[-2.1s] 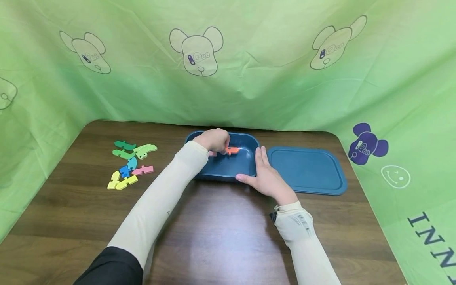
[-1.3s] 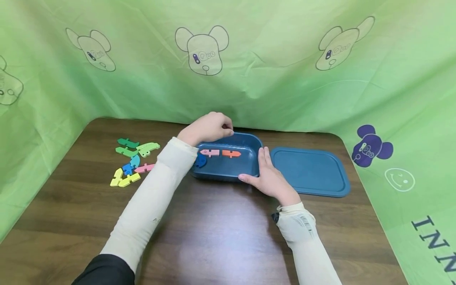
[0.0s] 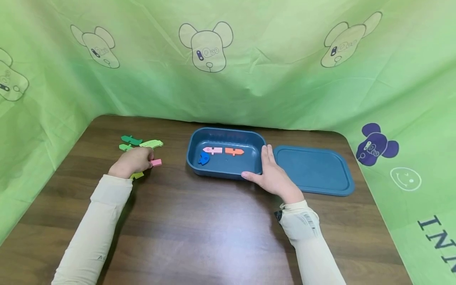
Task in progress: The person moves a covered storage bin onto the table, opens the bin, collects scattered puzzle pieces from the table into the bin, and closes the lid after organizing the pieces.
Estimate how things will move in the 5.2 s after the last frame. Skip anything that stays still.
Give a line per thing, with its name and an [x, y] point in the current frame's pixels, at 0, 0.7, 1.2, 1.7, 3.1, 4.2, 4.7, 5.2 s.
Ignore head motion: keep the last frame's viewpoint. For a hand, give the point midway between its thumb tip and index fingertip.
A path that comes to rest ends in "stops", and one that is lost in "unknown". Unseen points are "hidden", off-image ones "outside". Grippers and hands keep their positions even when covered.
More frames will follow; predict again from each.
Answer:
dark pink puzzle piece: [153, 163] [154, 158] [156, 158] [165, 150] [207, 146] [229, 153] [228, 156] [226, 157]
left hand: [163, 164] [159, 162] [160, 163] [172, 153] [212, 148] [233, 155] stops

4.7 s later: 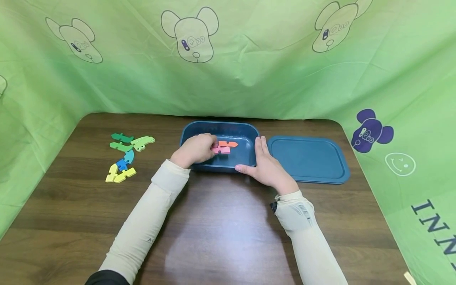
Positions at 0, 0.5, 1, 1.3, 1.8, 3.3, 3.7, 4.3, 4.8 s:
left hand: [227, 151] [225, 152] [224, 150] [224, 150] [221, 142] [128, 161] [123, 171] [116, 172] [112, 175]

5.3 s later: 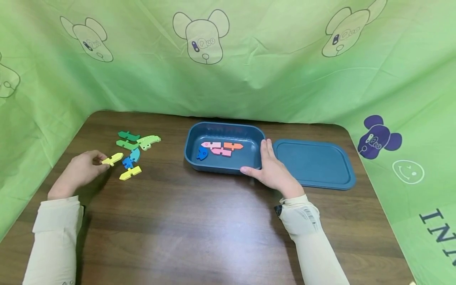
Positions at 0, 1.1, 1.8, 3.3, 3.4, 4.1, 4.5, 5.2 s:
yellow puzzle piece: [113, 160] [156, 144] [187, 143] [216, 152] [218, 152] [222, 155] stops
left hand: [120, 163] [163, 146] [193, 144] [222, 151] [223, 151] [228, 154] [228, 155] [199, 146]

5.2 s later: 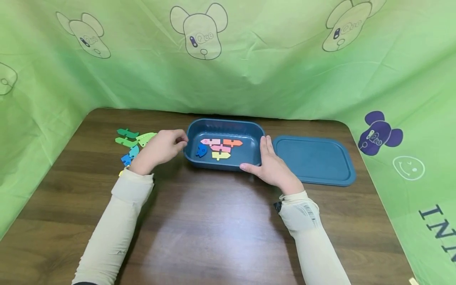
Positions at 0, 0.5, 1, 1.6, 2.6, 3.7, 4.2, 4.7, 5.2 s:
yellow puzzle piece: [122, 173] [122, 173] [129, 170] [133, 167] [159, 151] [201, 148] [219, 147] [233, 146] [242, 144]
left hand: [198, 143] [149, 164] [136, 175] [141, 170] [165, 154] [206, 151] [223, 148] [239, 149] [246, 145]

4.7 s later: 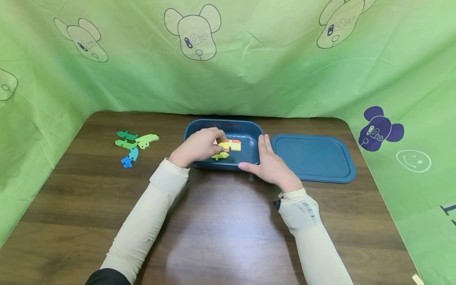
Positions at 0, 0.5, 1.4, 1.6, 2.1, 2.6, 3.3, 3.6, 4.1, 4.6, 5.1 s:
yellow puzzle piece: [230, 146] [240, 143] [245, 143] [246, 145] [243, 154] stops
blue puzzle piece: [127, 162] [127, 162] [127, 162] [127, 162] [127, 162] [127, 162] [126, 160] [125, 159] [121, 164] [120, 162] [133, 150]
left hand: [237, 148] [244, 144] [252, 145] [253, 145] [252, 143] [219, 137] [148, 158] [139, 160] [130, 166] [130, 163] [144, 152]

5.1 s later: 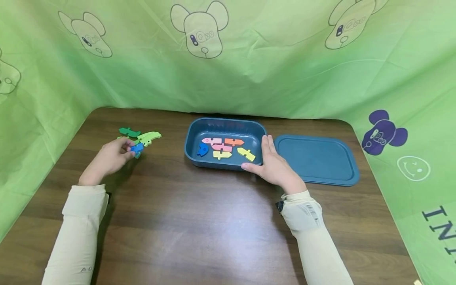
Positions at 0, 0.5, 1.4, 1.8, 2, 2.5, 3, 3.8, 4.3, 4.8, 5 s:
blue puzzle piece: [137, 148] [156, 139] [208, 150] stops
turquoise puzzle piece: [137, 154] [137, 154] [137, 154] [137, 154] [137, 154] [137, 152] [136, 150] [136, 153] [145, 143] [159, 136] [167, 134]
left hand: [147, 149] [166, 140] [191, 134] [197, 135] [193, 138] [163, 146] [148, 155] [144, 156] [153, 146] [167, 140] [174, 137]

